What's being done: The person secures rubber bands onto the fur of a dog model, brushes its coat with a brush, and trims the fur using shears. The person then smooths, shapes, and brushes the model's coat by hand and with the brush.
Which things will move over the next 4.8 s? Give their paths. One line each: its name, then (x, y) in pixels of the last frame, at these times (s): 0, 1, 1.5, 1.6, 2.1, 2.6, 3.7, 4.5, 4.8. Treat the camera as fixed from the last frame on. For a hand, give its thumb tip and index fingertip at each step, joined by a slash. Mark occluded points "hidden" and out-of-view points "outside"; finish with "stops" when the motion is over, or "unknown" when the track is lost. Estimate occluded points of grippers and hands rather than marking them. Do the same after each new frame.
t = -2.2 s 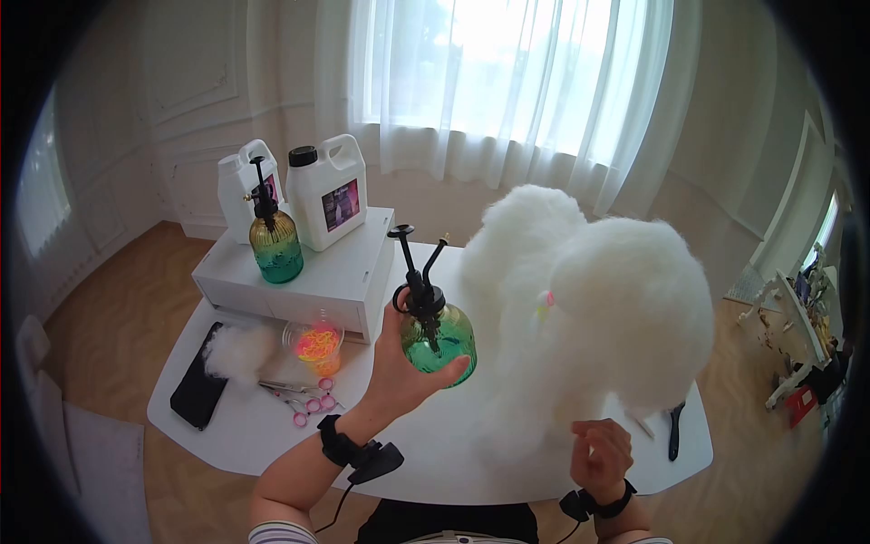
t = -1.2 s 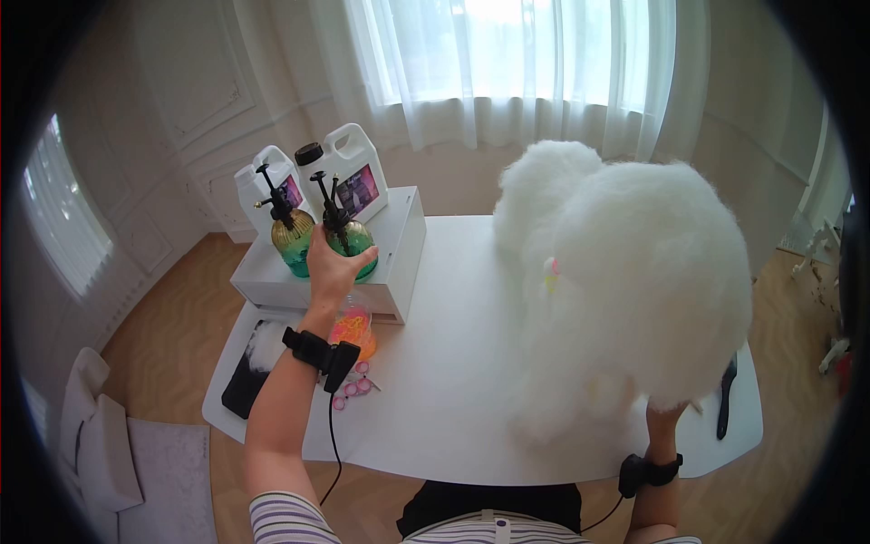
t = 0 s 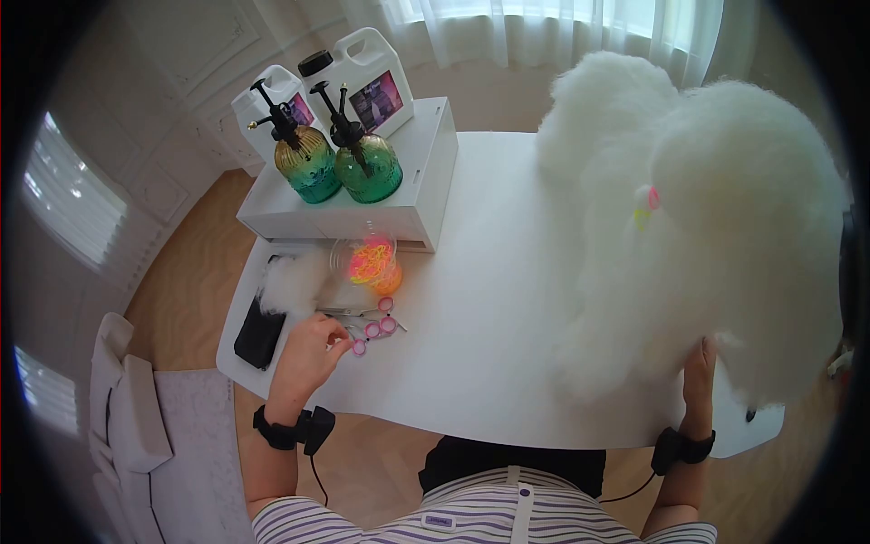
long silver shears with pink rings: (351, 333) (353, 351) (377, 359) (406, 364) (542, 387) (575, 392) (599, 406) (574, 316) (582, 303)
left hand: (348, 341)/(342, 336) (367, 379)/(358, 374) (411, 420)/(401, 418) (432, 429)/(423, 428) (529, 468)/(530, 463) (518, 446)/(524, 445) (551, 312)/(548, 304) (551, 318)/(549, 311) (554, 317)/(550, 316)
right hand: (691, 337)/(689, 340) (680, 362)/(676, 370) (680, 366)/(676, 372) (655, 407)/(652, 413) (557, 452)/(530, 415) (567, 452)/(555, 424) (560, 523)/(568, 449) (524, 461)/(549, 377) (524, 425)/(550, 357)

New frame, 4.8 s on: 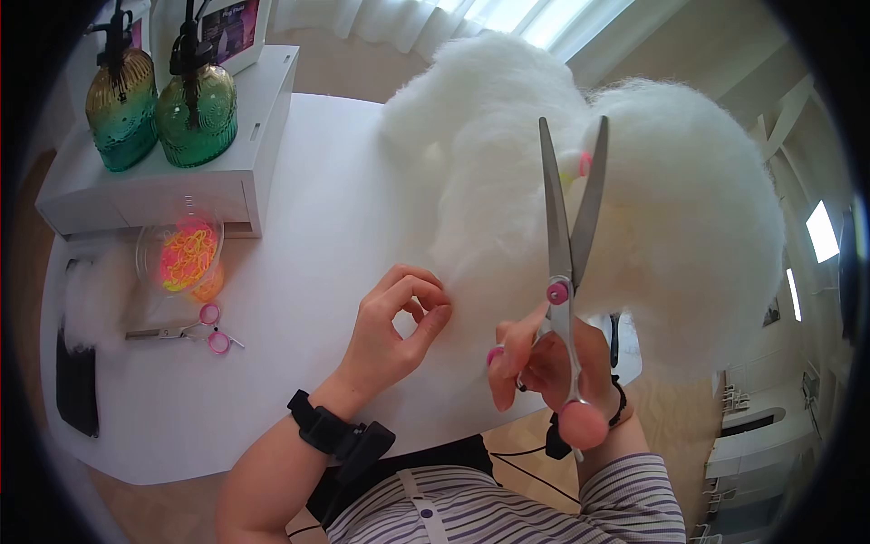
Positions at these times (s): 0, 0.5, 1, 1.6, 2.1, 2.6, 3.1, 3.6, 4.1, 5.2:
long silver shears with pink rings: (561, 290) (503, 382) (514, 381) (509, 377) (482, 360) (477, 399) (506, 405) (486, 409) (520, 390) (545, 405)
left hand: (445, 306)/(440, 305) (447, 312)/(442, 303) (442, 306)/(433, 292) (429, 290)/(421, 283) (431, 293)/(422, 287) (430, 293)/(423, 289) (428, 291)/(422, 288) (421, 283)/(414, 282) (426, 281)/(419, 285) (439, 296)/(430, 296)
right hand: (556, 444)/(509, 357) (542, 482)/(512, 431) (536, 466)/(515, 429) (525, 467)/(508, 421) (532, 451)/(498, 416) (511, 481)/(491, 427) (532, 473)/(516, 433) (518, 469)/(507, 437) (537, 473)/(515, 425) (562, 465)/(550, 426)

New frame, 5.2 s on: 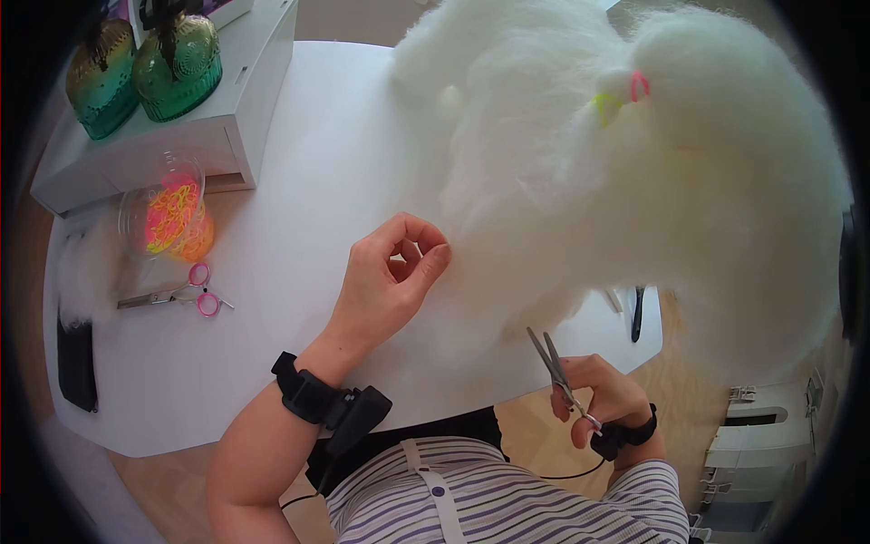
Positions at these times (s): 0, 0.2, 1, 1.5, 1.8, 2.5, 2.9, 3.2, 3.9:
long silver shears with pink rings: (561, 384) (574, 374) (455, 378) (526, 386) (554, 387) (578, 389) (576, 357) (549, 350) (550, 324)
fluffy white dog model: (598, 156) (598, 156) (598, 156) (598, 156) (598, 156) (616, 195) (600, 173) (568, 146) (571, 135)
left hand: (447, 251)/(438, 250) (448, 247)/(440, 249) (355, 186)/(372, 206) (390, 201)/(390, 213) (443, 236)/(428, 230) (478, 317)/(459, 246) (415, 274)/(416, 204) (388, 246)/(394, 182) (388, 247)/(372, 178)
right hand: (573, 454)/(565, 408) (559, 442)/(562, 400) (476, 466)/(473, 430) (516, 463)/(512, 411) (542, 465)/(541, 424) (606, 459)/(564, 407) (612, 425)/(572, 389) (611, 435)/(560, 380) (590, 439)/(548, 357)

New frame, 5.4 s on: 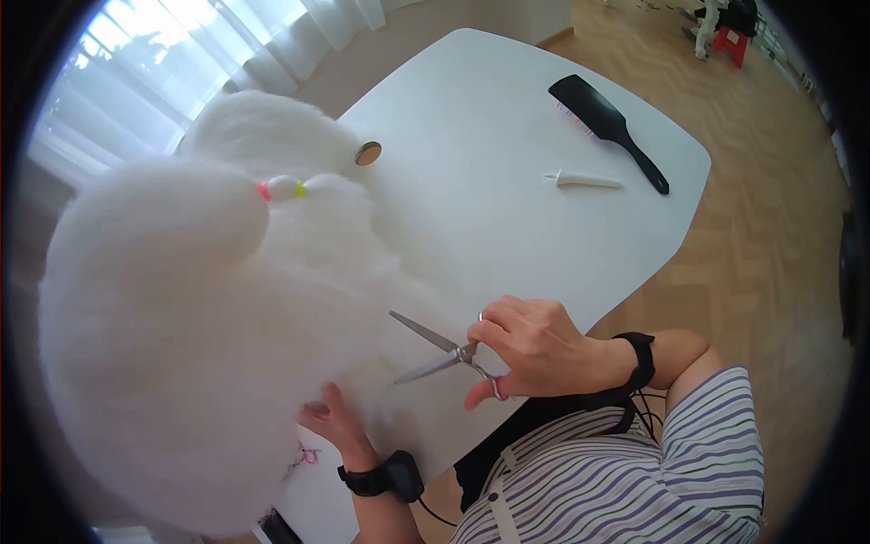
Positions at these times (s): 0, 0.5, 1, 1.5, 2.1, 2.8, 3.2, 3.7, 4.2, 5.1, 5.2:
long silver shears with pink rings: (459, 354) (456, 348) (494, 312) (481, 318) (466, 307) (454, 322) (451, 304) (452, 294) (413, 153) (419, 139) (448, 143)
fluffy white dog model: (238, 286) (232, 285) (248, 281) (248, 281) (262, 275) (255, 292) (230, 270) (212, 259) (227, 285) (230, 291) (239, 282)
left hand: (313, 372)/(297, 382) (316, 373)/(303, 391) (338, 435)/(301, 426) (403, 355)/(384, 357) (399, 333)/(386, 330) (335, 391)/(322, 380) (327, 391)/(316, 375) (318, 387)/(294, 365) (330, 402)/(311, 380) (311, 372)/(309, 354) (313, 371)/(310, 352)
right hand: (468, 397)/(489, 344) (457, 370)/(478, 329) (482, 371)/(514, 329) (477, 366)/(497, 311) (473, 354)/(491, 319) (469, 363)/(482, 322) (460, 355)/(472, 310) (461, 346)/(476, 305) (374, 157)/(390, 175) (372, 169)/(387, 156) (398, 175)/(414, 159)

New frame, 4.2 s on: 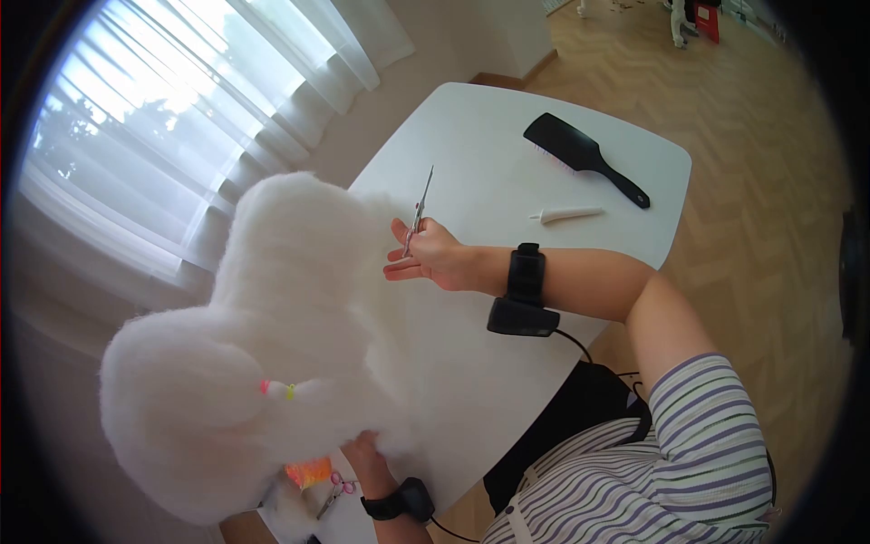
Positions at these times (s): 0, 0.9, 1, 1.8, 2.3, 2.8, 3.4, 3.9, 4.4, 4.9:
long silver shears with pink rings: (417, 215) (421, 202) (444, 203) (497, 155) (483, 171) (488, 166) (466, 195) (471, 186) (487, 169) (461, 198)
fluffy white dog model: (272, 340) (276, 344) (284, 336) (308, 311) (298, 319) (294, 311) (301, 314) stops
left hand: (372, 435)/(354, 418) (354, 409)/(351, 394) (355, 408)/(352, 392) (352, 422)/(341, 405) (338, 430)/(314, 419) (341, 416)/(317, 404) (353, 408)/(323, 402) (358, 405)/(315, 399) (355, 408)/(322, 402) (367, 405)/(311, 406)
right hand: (386, 223)/(403, 235) (386, 232)/(397, 220) (408, 235)/(419, 220) (457, 186)/(472, 175) (455, 190)/(463, 189) (454, 187)/(463, 188) (455, 241)/(458, 201) (458, 241)/(460, 200) (471, 232)/(486, 193) (438, 267)/(471, 242)

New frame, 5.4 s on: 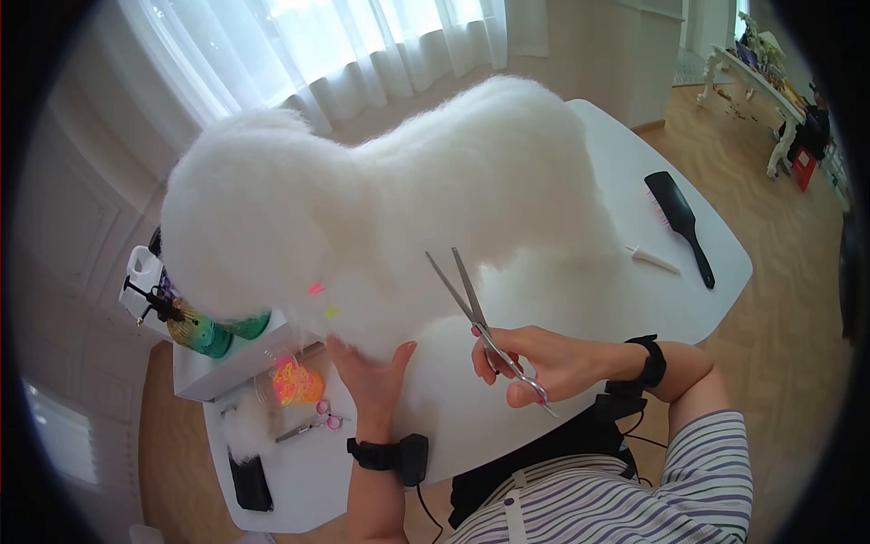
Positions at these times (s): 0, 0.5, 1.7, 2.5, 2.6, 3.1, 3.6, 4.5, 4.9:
long silver shears with pink rings: (481, 329) (494, 389) (444, 405) (513, 293) (492, 262) (394, 226) (349, 221) (324, 134) (423, 123)
left hand: (411, 344)/(337, 324) (404, 341)/(350, 329) (320, 352)/(332, 326) (333, 348)/(345, 332) (333, 348)/(346, 332) (333, 347)/(348, 335) (340, 342)/(352, 333) (350, 332)/(339, 318) (336, 344)/(352, 346)
right hand: (486, 405)/(493, 378) (528, 407)/(516, 435) (468, 419)/(474, 452) (632, 343)/(516, 390) (643, 299)/(500, 367) (511, 234)/(418, 314) (561, 235)/(383, 365) (440, 140)/(340, 276) (478, 127)/(408, 183)

